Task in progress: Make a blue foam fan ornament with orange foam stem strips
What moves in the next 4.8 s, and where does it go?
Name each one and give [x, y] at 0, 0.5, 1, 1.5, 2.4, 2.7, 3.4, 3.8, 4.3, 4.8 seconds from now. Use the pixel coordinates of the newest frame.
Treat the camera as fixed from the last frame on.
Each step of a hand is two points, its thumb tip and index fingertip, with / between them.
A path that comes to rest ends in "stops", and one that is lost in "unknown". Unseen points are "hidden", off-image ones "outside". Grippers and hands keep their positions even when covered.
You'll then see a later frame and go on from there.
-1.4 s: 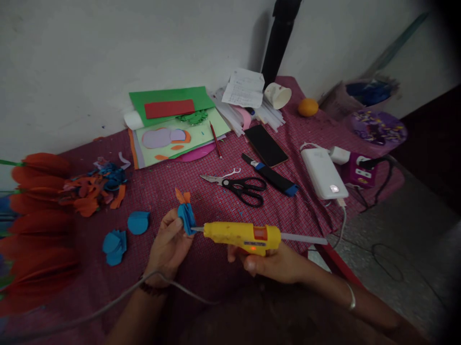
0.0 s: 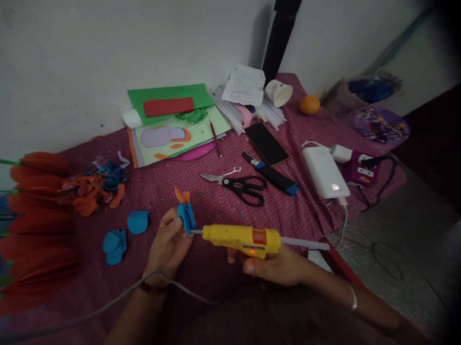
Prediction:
yellow hot glue gun: [242, 239] [243, 240] [237, 244] [237, 242] [243, 238] [239, 243] [240, 247] [242, 248] [237, 252] [251, 198]
blue foam fan ornament with orange stem strips: [186, 214] [186, 213] [185, 213] [186, 211] [185, 208] [188, 212] [186, 215] [187, 216] [189, 216] [193, 228]
left hand: [182, 219]/[181, 221] [182, 219]/[180, 219] [184, 214]/[184, 214] [183, 214]/[180, 218] [185, 217]/[178, 228] [187, 222]/[182, 228] [183, 222]/[181, 228] [184, 221]/[183, 227] [188, 224]/[182, 232] [188, 230]/[186, 234]
right hand: [243, 268]/[226, 259] [239, 269]/[227, 255] [235, 274]/[226, 262] [236, 272]/[229, 259] [238, 264]/[227, 251] [234, 271]/[228, 257] [234, 274]/[231, 256] [235, 271]/[232, 255] [230, 275]/[232, 258] [234, 219]/[235, 214]

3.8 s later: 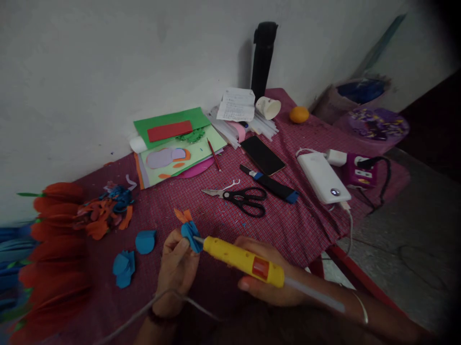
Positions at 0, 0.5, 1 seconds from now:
yellow hot glue gun: [243, 262] [240, 267] [249, 211]
blue foam fan ornament with orange stem strips: [190, 233] [192, 233] [196, 245]
left hand: [188, 238]/[187, 244] [191, 241]/[187, 249] [192, 247]/[190, 251]
right hand: [238, 286]/[235, 269] [233, 291]/[235, 273] [234, 233]/[236, 227]

